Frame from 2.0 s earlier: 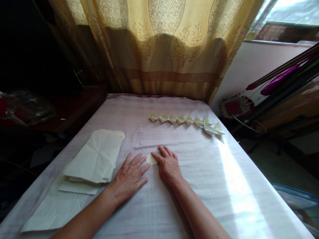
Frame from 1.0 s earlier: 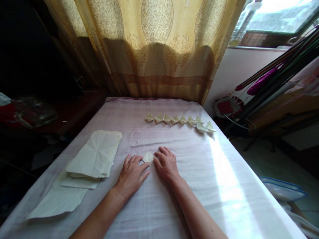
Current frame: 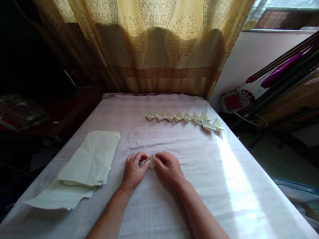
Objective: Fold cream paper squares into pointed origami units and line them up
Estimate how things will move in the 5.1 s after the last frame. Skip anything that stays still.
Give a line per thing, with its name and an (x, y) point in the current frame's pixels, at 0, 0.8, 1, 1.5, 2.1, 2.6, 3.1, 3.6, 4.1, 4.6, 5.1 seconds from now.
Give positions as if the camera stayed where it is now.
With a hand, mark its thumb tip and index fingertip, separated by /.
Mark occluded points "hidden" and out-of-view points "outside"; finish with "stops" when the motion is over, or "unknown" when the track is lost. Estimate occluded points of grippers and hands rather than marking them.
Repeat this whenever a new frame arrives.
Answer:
cream origami boat unit: (152, 161) (151, 157) (151, 159) (151, 159) (150, 154) (151, 148) (151, 153) (155, 153) (152, 153) stops
left hand: (147, 161)/(147, 159) (147, 152)/(148, 155) (148, 153)/(149, 156) (149, 153)/(149, 156) (143, 148)/(143, 150) (139, 145)/(138, 148) (137, 153)/(136, 156) (146, 158)/(155, 152) (147, 165)/(153, 152) (143, 168)/(151, 156) (148, 166)/(153, 156)
right hand: (155, 159)/(153, 158) (154, 152)/(152, 154) (154, 152)/(152, 156) (153, 153)/(152, 156) (157, 148)/(157, 151) (164, 144)/(162, 147) (164, 148)/(162, 150) (165, 148)/(163, 150) (158, 151)/(156, 151) (157, 152)/(156, 152) (155, 153)/(156, 152)

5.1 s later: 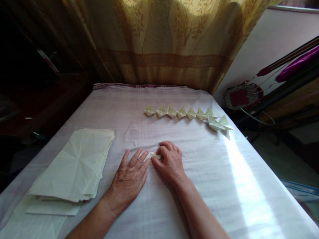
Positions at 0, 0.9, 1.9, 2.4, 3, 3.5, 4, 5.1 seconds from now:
left hand: (147, 171)/(153, 159) (144, 172)/(150, 162) (138, 178)/(145, 163) (141, 162)/(143, 161) (142, 160)/(148, 159) (148, 162)/(148, 154) (140, 157)/(143, 156) (137, 155)/(140, 155)
right hand: (155, 155)/(156, 155) (159, 155)/(159, 153) (153, 166)/(155, 149) (166, 154)/(167, 143) (164, 154)/(162, 156) (163, 155)/(159, 158) (161, 155)/(159, 151) (166, 166)/(155, 155)

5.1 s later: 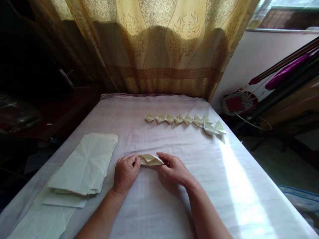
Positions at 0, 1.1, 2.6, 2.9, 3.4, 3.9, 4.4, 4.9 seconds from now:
cream origami boat unit: (151, 160) (149, 160) (150, 165) (150, 166) (149, 163) (155, 149) (197, 129) (197, 125)
left hand: (138, 157)/(140, 157) (141, 157)/(142, 153) (142, 165)/(140, 174) (141, 165)/(140, 174) (135, 153)/(134, 165) stops
right hand: (163, 167)/(153, 157) (159, 158)/(158, 165) (158, 163)/(155, 167) (158, 164)/(155, 167) (156, 162)/(156, 163) (161, 159)/(158, 161) (198, 137)/(198, 138) (200, 132)/(199, 131)

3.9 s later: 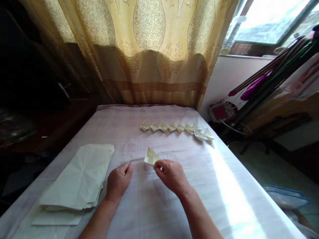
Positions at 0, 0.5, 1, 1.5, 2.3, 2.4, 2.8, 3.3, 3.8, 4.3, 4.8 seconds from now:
cream origami boat unit: (151, 157) (189, 137) (189, 133) stops
right hand: (157, 167)/(155, 169) (190, 144)/(190, 145) (192, 139)/(191, 139) (192, 139)/(191, 137) (192, 140)/(193, 135) (191, 142)/(190, 137) (184, 146)/(182, 144) (188, 143)/(190, 135) (191, 139)/(190, 139) (192, 138)/(191, 137) (199, 139)/(200, 134)

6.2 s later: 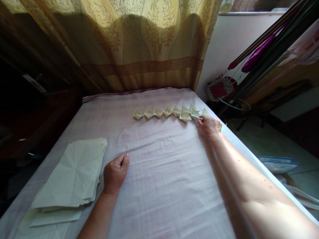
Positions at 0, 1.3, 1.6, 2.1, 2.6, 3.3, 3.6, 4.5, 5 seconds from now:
left hand: (126, 156)/(126, 165) (126, 156)/(125, 166) (126, 157)/(125, 166) (126, 156)/(125, 165) (126, 156)/(125, 165) (127, 155)/(128, 165) (125, 168)/(126, 172) (89, 190)/(88, 176) (81, 194)/(84, 180)
right hand: (198, 120)/(198, 118) (207, 117)/(206, 115) (207, 118)/(206, 117) (206, 119)/(208, 114) unknown

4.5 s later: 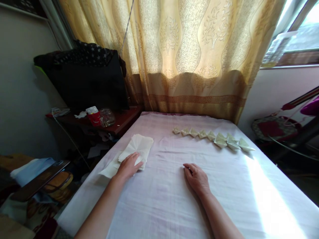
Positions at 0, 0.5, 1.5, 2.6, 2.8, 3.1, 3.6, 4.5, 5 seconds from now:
creased cream paper square: (138, 147) (139, 149) (139, 150) (173, 167) (175, 168) (175, 166) (178, 170) stops
left hand: (141, 162)/(140, 155) (140, 160)/(139, 155) (139, 161)/(137, 157) (174, 186)/(182, 182) (165, 181)/(173, 175) (164, 174)/(166, 173) (169, 170)/(169, 157) (185, 190)/(186, 173) (185, 190)/(185, 173)
right hand: (186, 167)/(182, 166) (186, 167)/(182, 166) (187, 168)/(182, 167) (189, 182)/(181, 176) (189, 182)/(182, 179) (190, 181)/(183, 179) (192, 176)/(191, 182) (191, 172)/(191, 169) (191, 173)/(190, 170)

